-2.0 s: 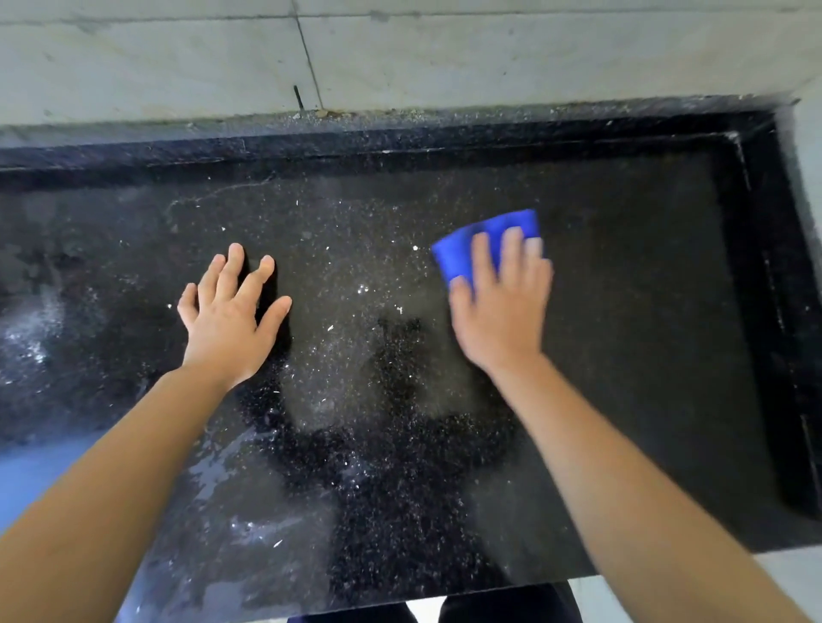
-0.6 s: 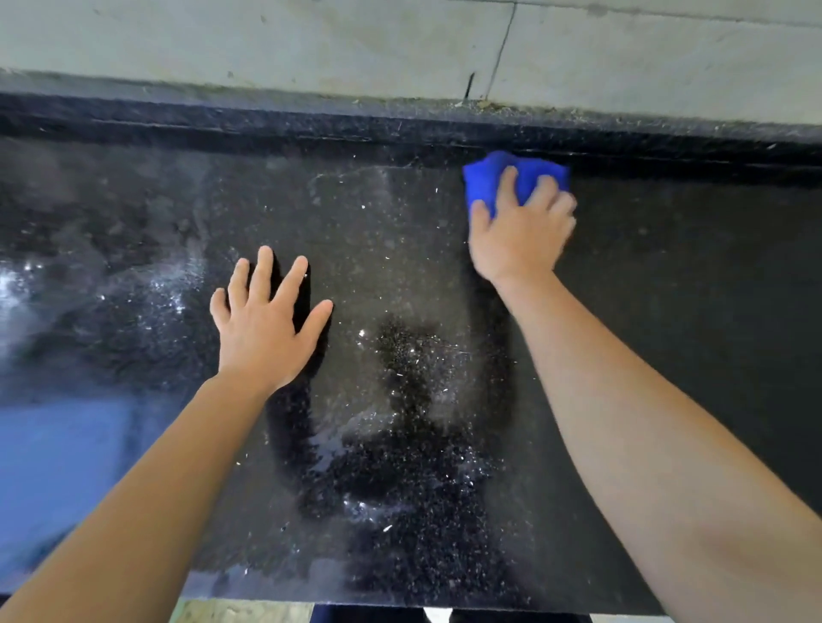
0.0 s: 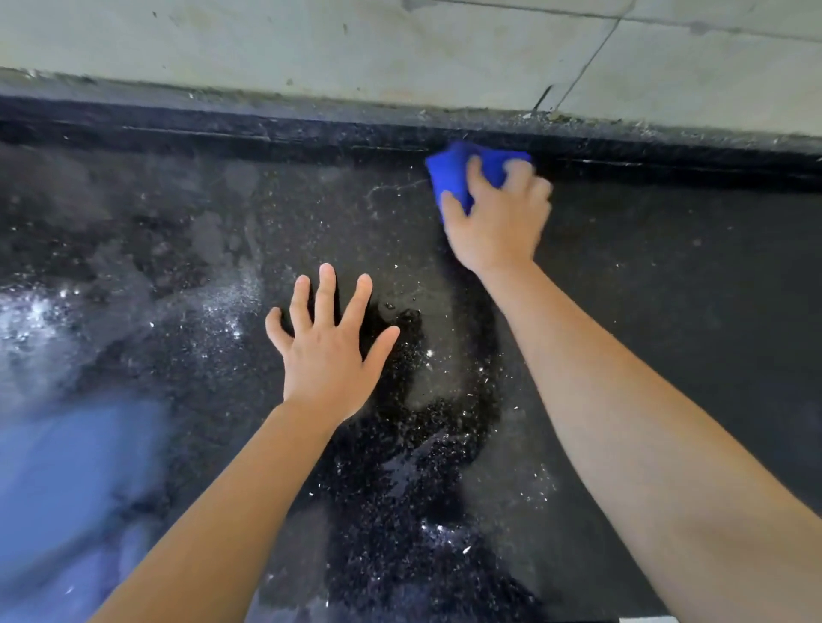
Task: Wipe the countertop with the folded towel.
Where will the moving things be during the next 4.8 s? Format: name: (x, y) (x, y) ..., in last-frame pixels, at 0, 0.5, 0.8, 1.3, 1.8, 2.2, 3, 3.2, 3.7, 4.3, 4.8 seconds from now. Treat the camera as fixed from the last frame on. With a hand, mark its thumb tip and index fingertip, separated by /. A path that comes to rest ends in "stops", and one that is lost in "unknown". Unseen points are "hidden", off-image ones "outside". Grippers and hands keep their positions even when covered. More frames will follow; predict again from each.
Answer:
folded blue towel: (475, 180) (397, 204) (541, 228) (454, 305) (510, 350) (697, 233) (747, 222) (695, 268) (670, 357) (400, 442) (417, 361)
left hand: (388, 328)/(359, 281) (391, 327)/(359, 279) (379, 347)/(343, 295) (341, 392)/(296, 346) (396, 392)/(365, 343) (413, 398)/(376, 349) (415, 405)/(380, 360) (415, 407)/(379, 364) (425, 412)/(391, 363) (285, 488)/(252, 433) (287, 485)/(255, 431)
right hand: (451, 194)/(484, 163) (399, 244)/(392, 198) (531, 256)/(538, 216) (470, 345)/(454, 305) (505, 387)/(511, 345) (680, 256)/(696, 220) (716, 246)/(738, 214) (665, 291)/(678, 260) (658, 395)/(670, 354) (409, 487)/(409, 436) (399, 407)/(414, 358)

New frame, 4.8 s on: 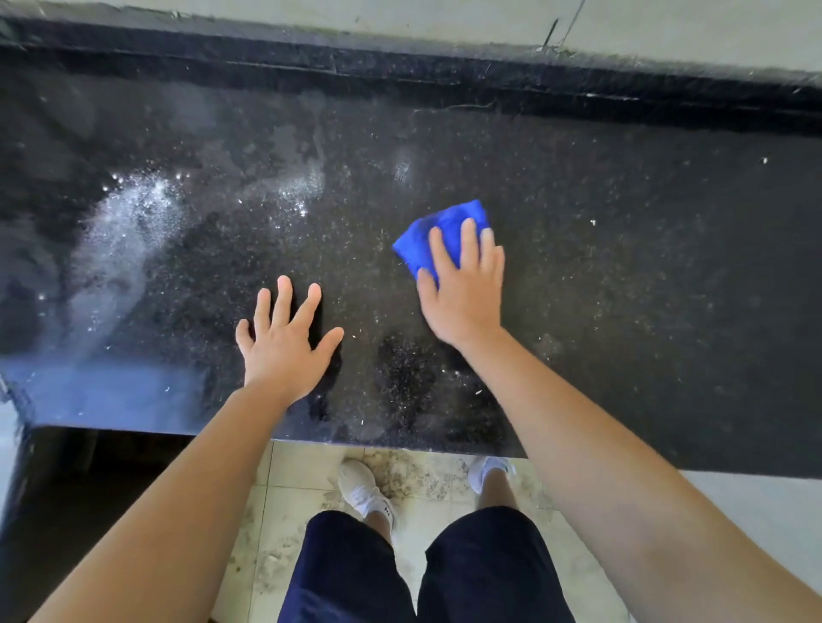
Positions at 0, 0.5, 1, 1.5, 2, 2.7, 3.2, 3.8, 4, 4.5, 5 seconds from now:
folded blue towel: (443, 240) (649, 272) (573, 325) outside (625, 206) (548, 259) outside (509, 241) (573, 237) (448, 246) (601, 322)
left hand: (336, 327)/(312, 287) (342, 327)/(324, 284) (482, 270)/(472, 229) (565, 272)/(544, 233) (565, 271)/(545, 231) (473, 324)/(467, 283) (542, 294)/(515, 250) (467, 288)/(446, 256) (421, 295)/(397, 261) (348, 334)/(329, 290) (324, 351)/(307, 307)
right hand: (427, 276)/(441, 242) (631, 296)/(647, 270) (572, 360)/(576, 323) (811, 216)/(821, 190) (639, 243)/(618, 210) (530, 298)/(545, 258) (795, 297)/outside (529, 275)/(498, 244) (600, 271)/(569, 243) (454, 289)/(442, 259) (594, 358)/(598, 320)

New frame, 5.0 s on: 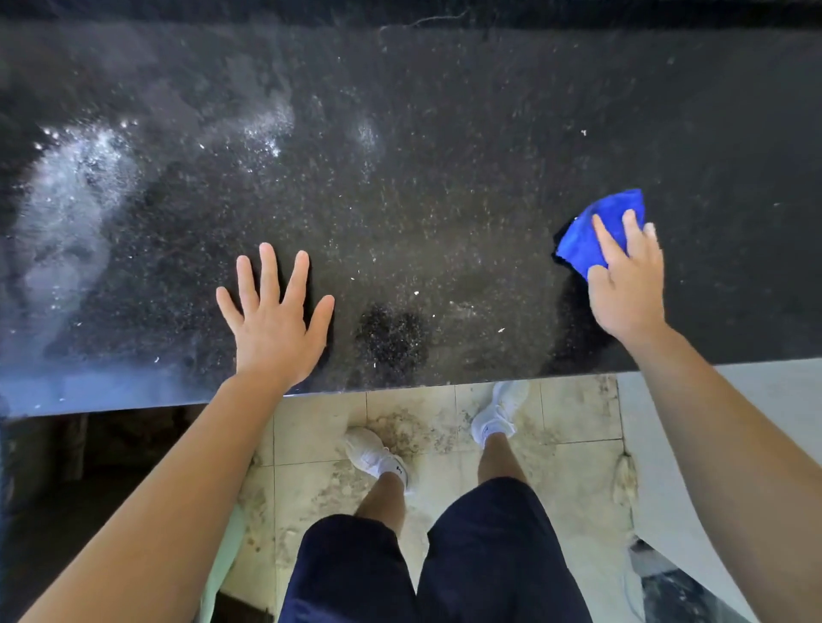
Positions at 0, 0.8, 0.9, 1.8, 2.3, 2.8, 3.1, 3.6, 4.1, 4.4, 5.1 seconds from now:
folded blue towel: (604, 234) (642, 237) (726, 236) (527, 235) (350, 275) (467, 310) (369, 339) (368, 295) (209, 288) (177, 312) (63, 314)
left hand: (324, 298)/(298, 256) (476, 224)/(449, 186) (528, 227)/(503, 190) (414, 262)/(377, 229) (267, 339)/(221, 316) (238, 359)/(193, 340) (230, 361)/(195, 340) (206, 369)/(169, 347) (171, 398)/(150, 371) (104, 422)/(65, 402) (89, 422)/(64, 397)
right hand: (601, 270)/(598, 235) (663, 274)/(632, 236) (743, 272)/(711, 237) (536, 278)/(509, 238) (365, 313)/(333, 277) (469, 351)/(455, 308) (378, 379)/(355, 340) (381, 334)/(363, 293) (224, 330)/(204, 287) (198, 351)/(175, 312) (86, 355)/(62, 314)

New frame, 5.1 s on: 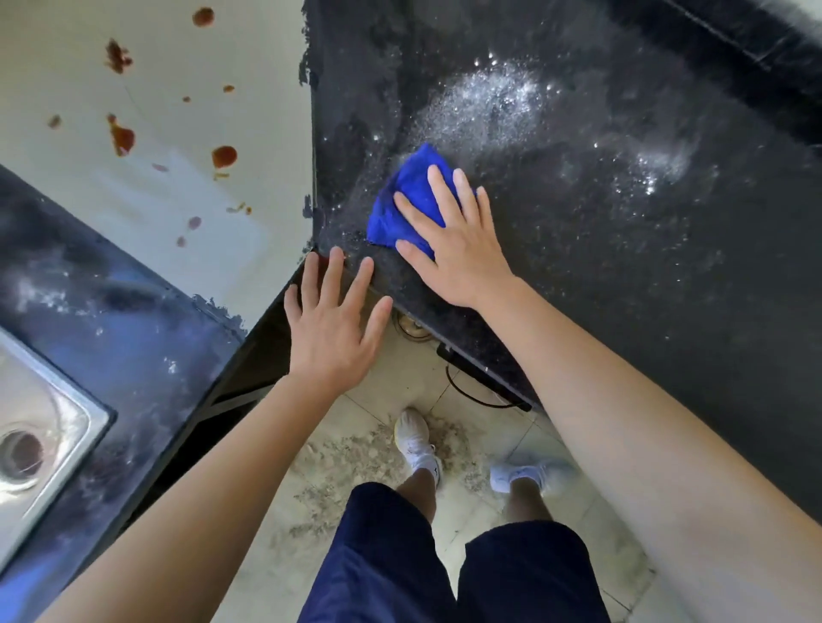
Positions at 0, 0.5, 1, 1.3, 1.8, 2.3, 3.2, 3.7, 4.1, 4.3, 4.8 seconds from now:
folded blue towel: (412, 202) (699, 284) (576, 169) (784, 233) (596, 133) (658, 70) (569, 17) (673, 55) outside (570, 0) outside
left hand: (382, 299)/(364, 261) (522, 285)/(510, 237) (538, 272)/(511, 213) (551, 262)/(520, 204) (543, 251)/(519, 201) (428, 101)/(402, 66) (419, 102)/(402, 69) (410, 65)/(388, 16) stops
right hand: (404, 243)/(405, 199) (674, 318)/(689, 274) (570, 211)/(568, 171) (758, 265)/(762, 231) (588, 172)/(581, 135) (622, 97)/(652, 65) (551, 35)/(563, 18) (653, 63)/(678, 50) outside (559, 31)/(579, 9) outside

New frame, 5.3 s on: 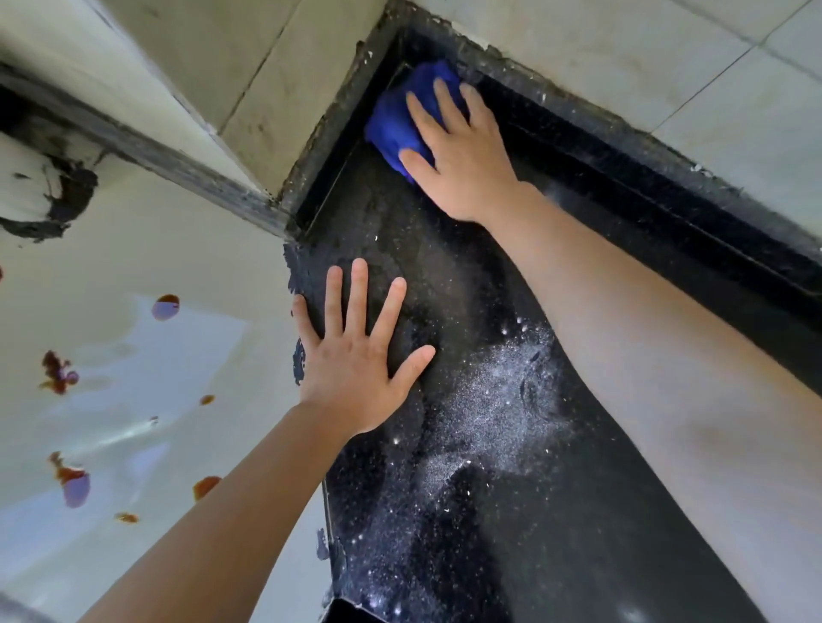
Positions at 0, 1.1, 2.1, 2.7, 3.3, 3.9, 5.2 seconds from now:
folded blue towel: (414, 117) (353, 282) (525, 440) (471, 489) (479, 378) (613, 384) (458, 322)
left hand: (425, 343)/(393, 276) (294, 366)/(258, 318) (374, 360)/(345, 307) (372, 362)/(344, 308) (364, 458)/(334, 400) outside/(305, 616) outside/(287, 594)
right hand: (409, 153)/(418, 102) (354, 331)/(347, 280) (507, 490)/(520, 435) (455, 540)/(468, 480) (459, 426)/(474, 368) (569, 423)/(589, 370) (440, 362)/(449, 303)

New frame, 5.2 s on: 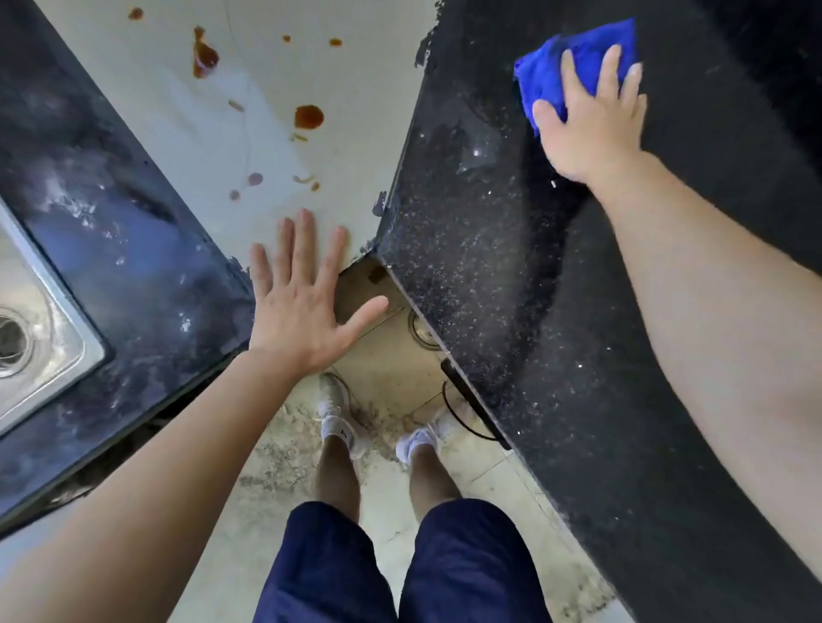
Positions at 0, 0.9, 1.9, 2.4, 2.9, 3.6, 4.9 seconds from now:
folded blue towel: (577, 73) (442, 100) (547, 338) (479, 389) (711, 494) (646, 254) (266, 233)
left hand: (379, 295)/(336, 226) (380, 300)/(333, 223) (387, 315)/(338, 226) (318, 392)/(309, 311) (447, 386)/(450, 310) (461, 332)/(450, 277) (156, 301)/(130, 264)
right hand: (542, 105)/(573, 61) (416, 143)/(437, 94) (531, 374)/(549, 330) (459, 422)/(473, 389) (693, 498)/(697, 471) (612, 258)/(635, 260) (263, 280)/(265, 240)

